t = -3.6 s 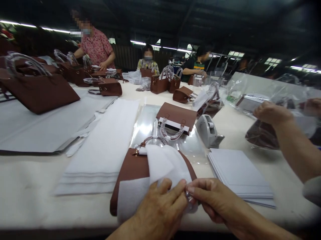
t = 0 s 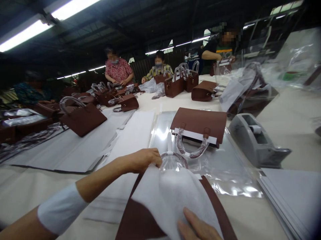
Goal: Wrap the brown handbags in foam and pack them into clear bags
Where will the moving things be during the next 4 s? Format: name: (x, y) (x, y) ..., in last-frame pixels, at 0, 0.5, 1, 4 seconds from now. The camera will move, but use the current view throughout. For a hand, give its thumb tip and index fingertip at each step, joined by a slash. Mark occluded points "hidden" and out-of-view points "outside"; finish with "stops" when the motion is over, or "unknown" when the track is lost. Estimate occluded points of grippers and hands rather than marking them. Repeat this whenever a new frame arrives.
brown handbag with foam wrap: (173, 207) (174, 197) (177, 230) (157, 236)
white foam sheet: (171, 203) (165, 196) (167, 229) (155, 231)
left hand: (155, 169)/(158, 172) (157, 167)/(162, 164) (143, 207)/(153, 187) outside

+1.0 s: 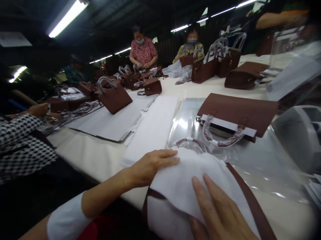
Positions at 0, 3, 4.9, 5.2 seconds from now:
brown handbag with foam wrap: (203, 197) (186, 195) hidden (193, 178)
white foam sheet: (193, 193) (184, 191) hidden (192, 177)
left hand: (172, 173)/(180, 160) (154, 220)/(159, 203) unknown

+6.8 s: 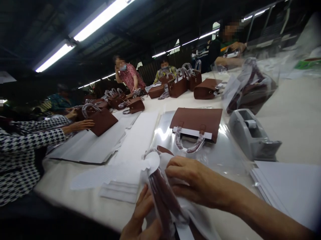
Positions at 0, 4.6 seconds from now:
brown handbag with foam wrap: (173, 203) (183, 177)
left hand: (162, 220)/(170, 210) (146, 146)/(145, 149)

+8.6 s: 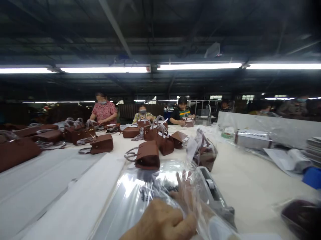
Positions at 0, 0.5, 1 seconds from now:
clear plastic bag: (173, 197) (172, 228) (165, 212)
left hand: (192, 222)/(193, 217) (173, 205)/(171, 202) (159, 214)/(157, 208)

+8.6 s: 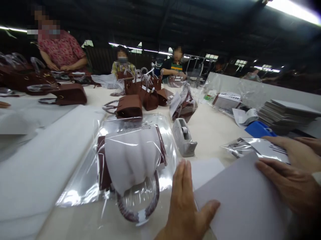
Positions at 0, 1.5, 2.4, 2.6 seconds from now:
brown handbag with foam wrap: (131, 161) (130, 160) (136, 157) (136, 157)
clear plastic bag: (131, 163) (128, 165) (138, 161) (138, 161)
white card sheet: (241, 203) (129, 151) (136, 149) (136, 149)
white card sheet: (206, 172) (206, 172) (218, 187) (221, 185)
left hand: (211, 202)/(196, 172) (121, 184)/(130, 172) (121, 195)/(128, 179) (134, 235)/(139, 216)
right hand: (258, 165)/(256, 164) (158, 156)/(156, 154) (209, 167)/(208, 162) (219, 166)/(221, 165)

